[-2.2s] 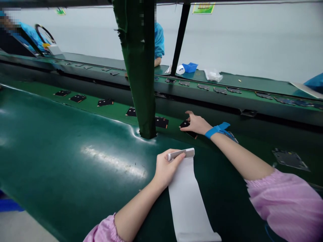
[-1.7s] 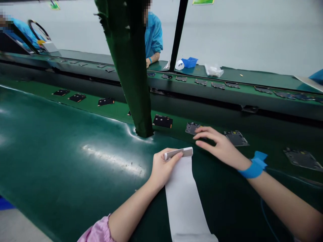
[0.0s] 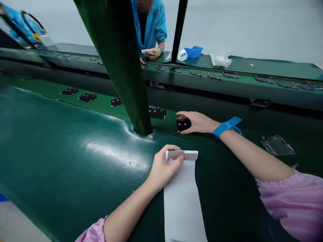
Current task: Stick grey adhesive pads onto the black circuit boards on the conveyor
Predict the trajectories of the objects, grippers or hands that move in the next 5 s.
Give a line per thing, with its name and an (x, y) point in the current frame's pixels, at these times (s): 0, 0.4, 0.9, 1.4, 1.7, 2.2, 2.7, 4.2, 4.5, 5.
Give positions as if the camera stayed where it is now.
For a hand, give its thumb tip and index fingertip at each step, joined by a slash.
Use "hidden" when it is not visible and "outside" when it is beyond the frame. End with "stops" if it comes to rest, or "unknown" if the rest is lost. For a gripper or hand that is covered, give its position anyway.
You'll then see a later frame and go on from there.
black circuit board: (184, 124) (199, 125) (309, 154) stops
black circuit board: (157, 113) (157, 113) (157, 113) (157, 113) (157, 113) (157, 113) (192, 120) (219, 131) stops
left hand: (183, 156)/(180, 153) (183, 155)/(181, 153) (184, 155)/(184, 156) (176, 146)/(168, 156) (180, 149)/(176, 158) (182, 152)/(177, 161) (182, 153)/(176, 161) (185, 155)/(180, 161) stops
right hand: (180, 133)/(175, 116) (207, 131)/(211, 111) (186, 149)/(187, 153) (176, 138)/(178, 143) (187, 123)/(187, 127) (190, 116)/(192, 119) (189, 123)/(188, 113) (184, 149)/(185, 152) (184, 150)/(186, 154) (181, 111)/(184, 114)

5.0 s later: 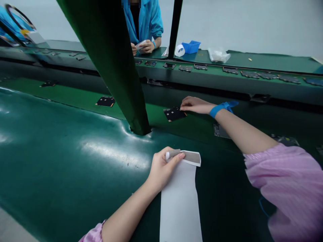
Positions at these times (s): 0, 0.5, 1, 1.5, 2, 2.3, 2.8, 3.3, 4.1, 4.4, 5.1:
white backing strip with grey adhesive pads: (180, 196) (179, 195) (180, 196) (180, 190) (200, 211) (198, 211) (199, 212) (193, 191) (201, 204) stops
black circuit board: (175, 114) (175, 114) (187, 117) (209, 118) (280, 146) stops
left hand: (183, 153)/(178, 161) (183, 152)/(178, 161) (184, 153)/(178, 161) (182, 152)/(178, 156) (193, 154)/(188, 156) (200, 159)/(193, 159) (195, 159)/(191, 157) (189, 152)/(185, 158) (196, 153)/(183, 161) (195, 153)/(183, 160) (191, 150)/(182, 157)
right hand: (179, 109)/(182, 111) (182, 110)/(185, 112) (187, 124)/(177, 105) (213, 124)/(214, 102) (194, 152)/(191, 153) (197, 155)/(198, 159) (196, 157)/(201, 161) (196, 148)/(197, 148) (193, 119)/(194, 122) (199, 114)/(197, 112) (187, 147)/(191, 149)

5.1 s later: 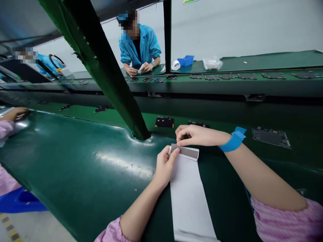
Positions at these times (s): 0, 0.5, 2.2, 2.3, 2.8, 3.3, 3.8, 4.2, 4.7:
white backing strip with grey adhesive pads: (188, 192) (188, 191) (185, 192) (186, 193) (185, 192) (187, 197) (188, 198) (188, 198) (188, 193)
black circuit board: (165, 122) (165, 122) (165, 122) (165, 122) (191, 123) (211, 135) stops
left hand: (180, 148)/(176, 156) (180, 148)/(175, 157) (179, 149)/(179, 156) (180, 149)/(179, 156) (181, 149)/(178, 157) (182, 150)/(179, 158) (185, 153)/(182, 160) (184, 152)/(183, 158) (177, 149)/(174, 142)
right hand: (176, 146)/(182, 148) (182, 122)/(184, 126) (236, 134)/(239, 109) unknown

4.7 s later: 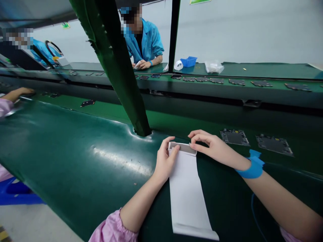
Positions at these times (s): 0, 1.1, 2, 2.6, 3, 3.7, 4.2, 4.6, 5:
white backing strip with grey adhesive pads: (187, 188) (169, 170) (166, 171) (166, 172) (166, 172) (167, 173) (168, 177) (167, 178) (168, 181)
black circuit board: (116, 106) (116, 106) (116, 106) (116, 106) (116, 106) (116, 106) (181, 118) (189, 118) (215, 131)
left hand: (178, 146)/(175, 140) (167, 148)/(167, 143) stops
right hand: (189, 145)/(193, 149) (151, 110)/(152, 111) (161, 110)/(162, 112) (166, 112)/(169, 114) (171, 110)/(175, 110) (181, 112)/(182, 103) (181, 122)/(178, 100) (185, 124)/(180, 97) (216, 131)/(216, 119)

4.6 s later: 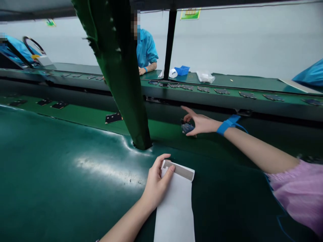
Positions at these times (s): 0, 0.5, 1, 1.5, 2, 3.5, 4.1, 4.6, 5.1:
white backing strip with grey adhesive pads: (176, 204) (176, 208) (179, 207) (221, 216) (226, 241) outside (197, 222) (194, 216) (194, 220)
black circuit board: (188, 126) (211, 138) stops
left hand: (172, 165)/(169, 157) (174, 165)/(171, 159) (175, 168)/(168, 163) (210, 170)/(194, 163) (219, 183)/(206, 172) (217, 181)/(196, 189) (200, 184)/(199, 196) (200, 184)/(204, 188) (200, 184)/(204, 189)
right hand: (187, 134)/(180, 105) (219, 142)/(217, 129) (204, 154)/(200, 153) (217, 167)/(218, 140) (224, 183)/(223, 144) (223, 176)/(222, 145) (168, 123)/(170, 124) (166, 124)/(169, 125) (172, 125)/(172, 121)

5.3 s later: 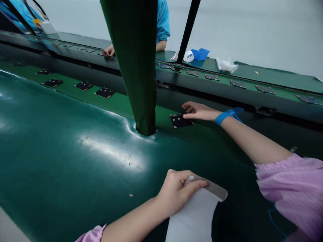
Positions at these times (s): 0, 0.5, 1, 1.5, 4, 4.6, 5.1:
white backing strip with grey adhesive pads: (194, 214) (194, 214) (196, 236) (201, 237) (188, 217) (193, 238) hidden
black circuit board: (181, 120) (202, 116) (234, 142) stops
left hand: (205, 180)/(207, 185) (202, 175)/(188, 187) (199, 174)/(181, 185) (206, 182)/(197, 179) (203, 180)/(197, 173) (202, 178)/(196, 177) unknown
right hand: (182, 117)/(179, 108) (200, 124)/(205, 97) (222, 169)/(215, 151) (211, 180)/(208, 178) (215, 179)/(210, 176) (224, 171)/(218, 171) (224, 163)/(219, 155)

